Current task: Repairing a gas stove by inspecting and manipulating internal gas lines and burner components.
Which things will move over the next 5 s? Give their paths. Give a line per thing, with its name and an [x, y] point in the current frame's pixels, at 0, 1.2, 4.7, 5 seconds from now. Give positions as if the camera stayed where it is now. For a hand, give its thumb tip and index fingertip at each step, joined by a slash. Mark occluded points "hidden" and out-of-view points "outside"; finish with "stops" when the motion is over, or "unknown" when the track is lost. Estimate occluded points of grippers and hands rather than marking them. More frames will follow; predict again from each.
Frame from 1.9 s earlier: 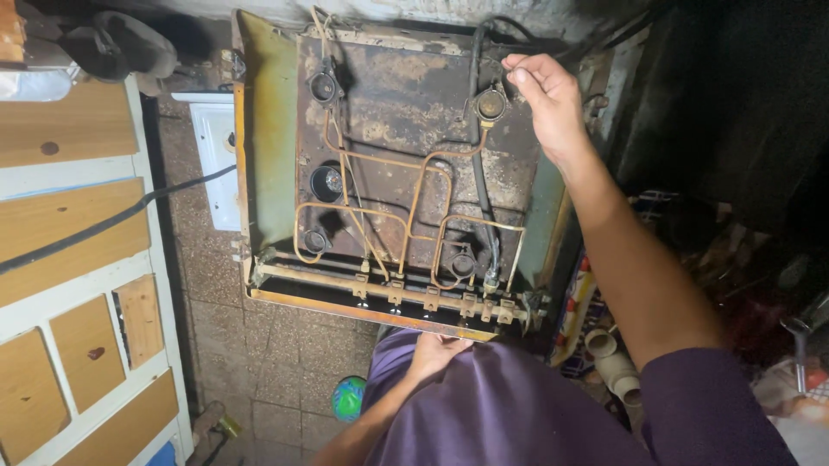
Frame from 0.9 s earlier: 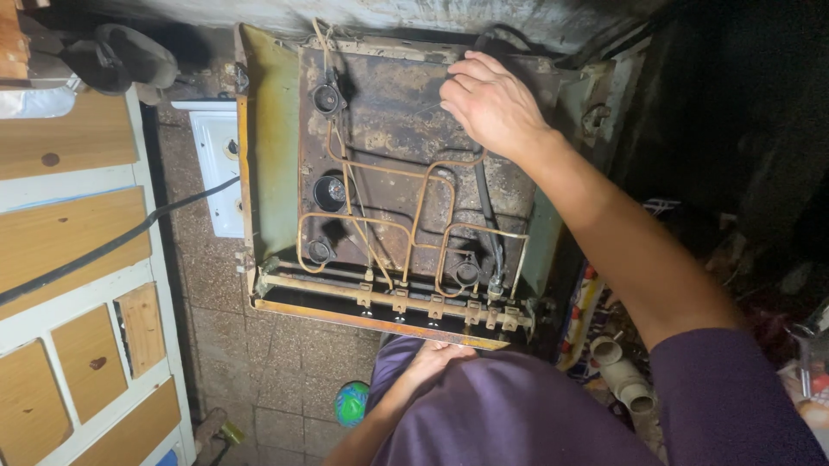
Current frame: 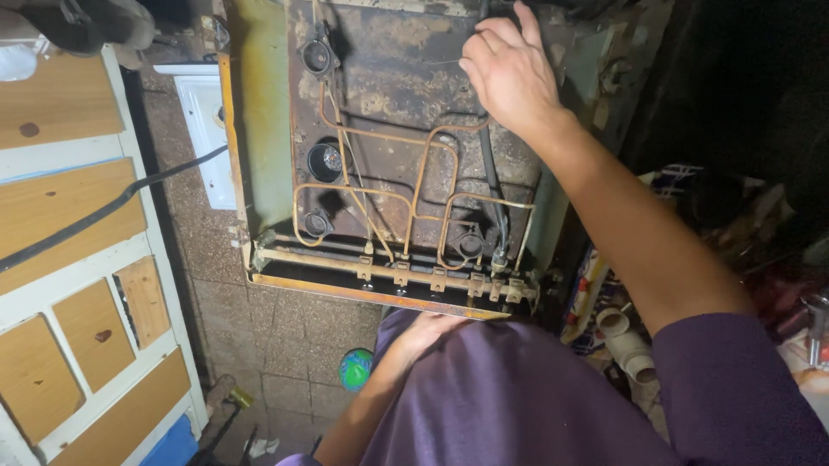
thin metal cleaning wire: [444, 62] hidden [502, 5] [529, 61]
left hand: [469, 316]/[471, 312] [482, 326]/[481, 318] [441, 277]/[444, 276] [496, 104]/[473, 39]
right hand: [460, 60]/[473, 61] [508, 3]/[495, 16] [521, 17]/[524, 10] [535, 66]/[539, 59]

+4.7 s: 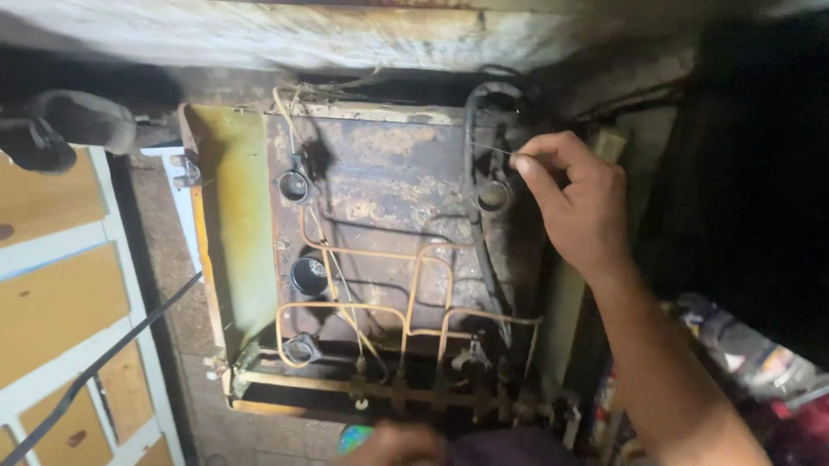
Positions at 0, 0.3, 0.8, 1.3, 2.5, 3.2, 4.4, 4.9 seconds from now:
thin metal cleaning wire: [495, 150] [528, 205] hidden hidden hidden hidden hidden hidden
left hand: [445, 447]/[448, 440] [495, 246]/[466, 180] [507, 225]/[497, 177] [507, 224]/[495, 176] [498, 214]/[504, 165] [318, 344]/[326, 313] outside/[435, 449] [483, 445]/[470, 431]
right hand: [517, 162]/[519, 156] [536, 210]/[540, 205] [518, 207]/[531, 214] [514, 206]/[532, 225] [497, 193]/[535, 208] unknown

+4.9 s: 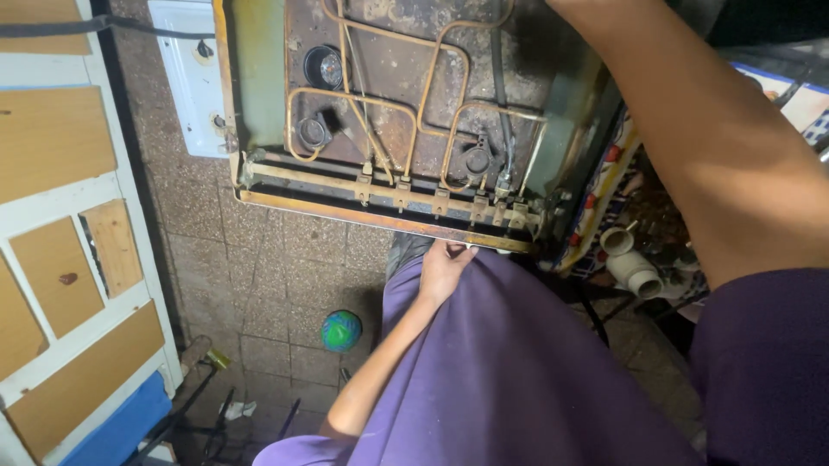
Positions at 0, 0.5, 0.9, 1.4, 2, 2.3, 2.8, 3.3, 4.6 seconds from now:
left hand: [473, 252]/[462, 245] [467, 251]/[457, 252] [465, 249]/[456, 263] [459, 249]/[471, 255] [459, 247]/[472, 253] [460, 247]/[472, 248] [465, 247]/[475, 246] [482, 249]/[481, 242] outside

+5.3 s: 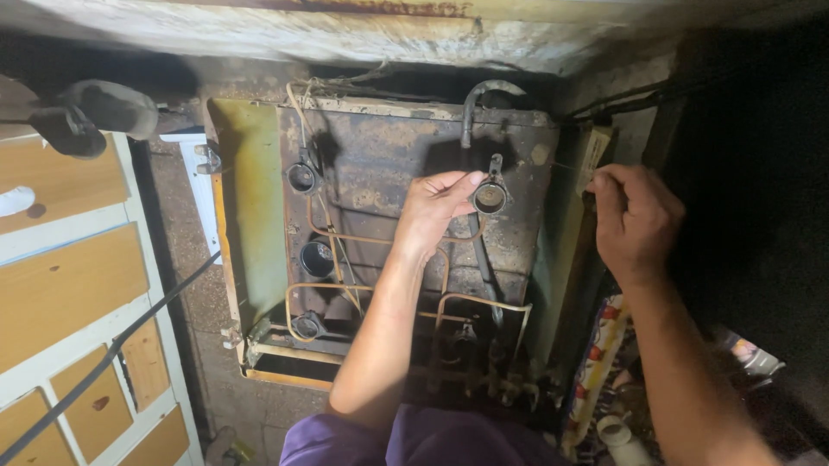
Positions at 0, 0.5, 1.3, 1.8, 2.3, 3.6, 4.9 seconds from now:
thin metal cleaning wire: [570, 168] [546, 180] [507, 199] [500, 198] stops
right hand: [603, 174]/[596, 179] [597, 176]/[594, 173] [523, 199]/[517, 191] [513, 201]/[507, 192] [511, 202]/[505, 189] [513, 198]/[509, 190] [515, 196]/[510, 188]

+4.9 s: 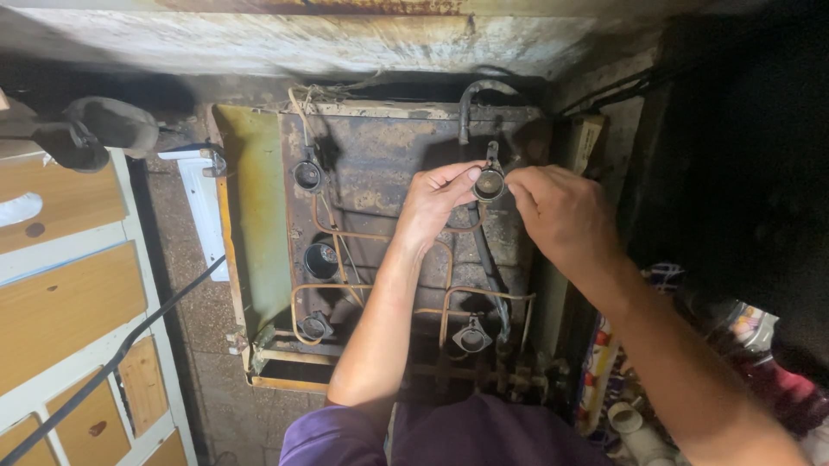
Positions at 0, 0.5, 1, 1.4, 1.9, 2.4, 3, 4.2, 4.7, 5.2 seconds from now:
right hand: [515, 183]/[509, 177] [505, 187]/[506, 182] [494, 198]/[494, 198] [495, 197]/[501, 198] [501, 187]/[513, 203] [501, 191]/[509, 202] [499, 191]/[504, 198] [485, 187]/[497, 192] [482, 183]/[488, 182] [487, 182]/[499, 187]

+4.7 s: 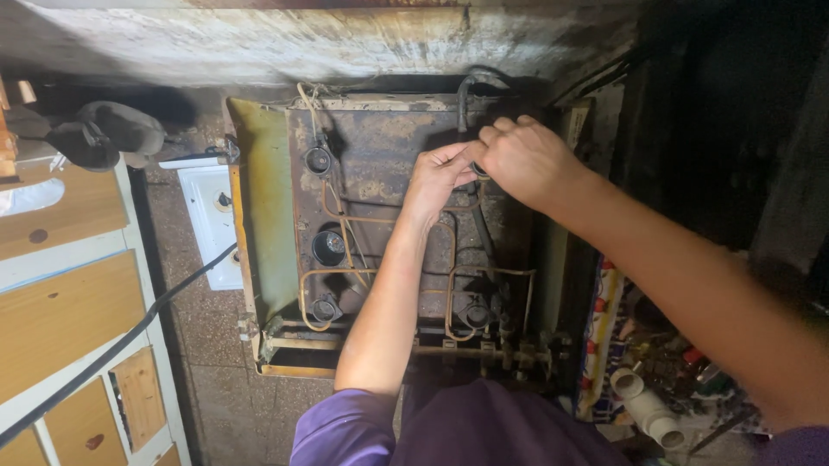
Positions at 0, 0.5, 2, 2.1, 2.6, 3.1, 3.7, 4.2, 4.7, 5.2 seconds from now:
thin metal cleaning wire: hidden hidden [503, 157] [502, 160] [501, 158] [498, 159] hidden hidden [513, 157] [519, 181]
round metal burner cup with tab: [481, 167] [479, 158] [488, 158] [488, 161] [488, 159] [487, 160] [482, 163] [483, 169] [486, 161] [496, 155]
left hand: [473, 152]/[479, 144] [470, 145]/[479, 139] [477, 161]/[480, 141] [477, 162]/[480, 142] [477, 160]/[479, 141] [477, 160]/[479, 141] [475, 161]/[478, 144] [476, 163]/[478, 146] [475, 162]/[479, 144] [507, 184]/[510, 180]
right hand: [486, 159]/[491, 159] [492, 154]/[503, 158] [511, 163]/[511, 161] [510, 163]/[511, 160] [507, 161]/[514, 160] [504, 164]/[511, 162] [497, 156]/[504, 165] [489, 161]/[494, 163] [530, 157]/[532, 154] [536, 179]/[532, 183]

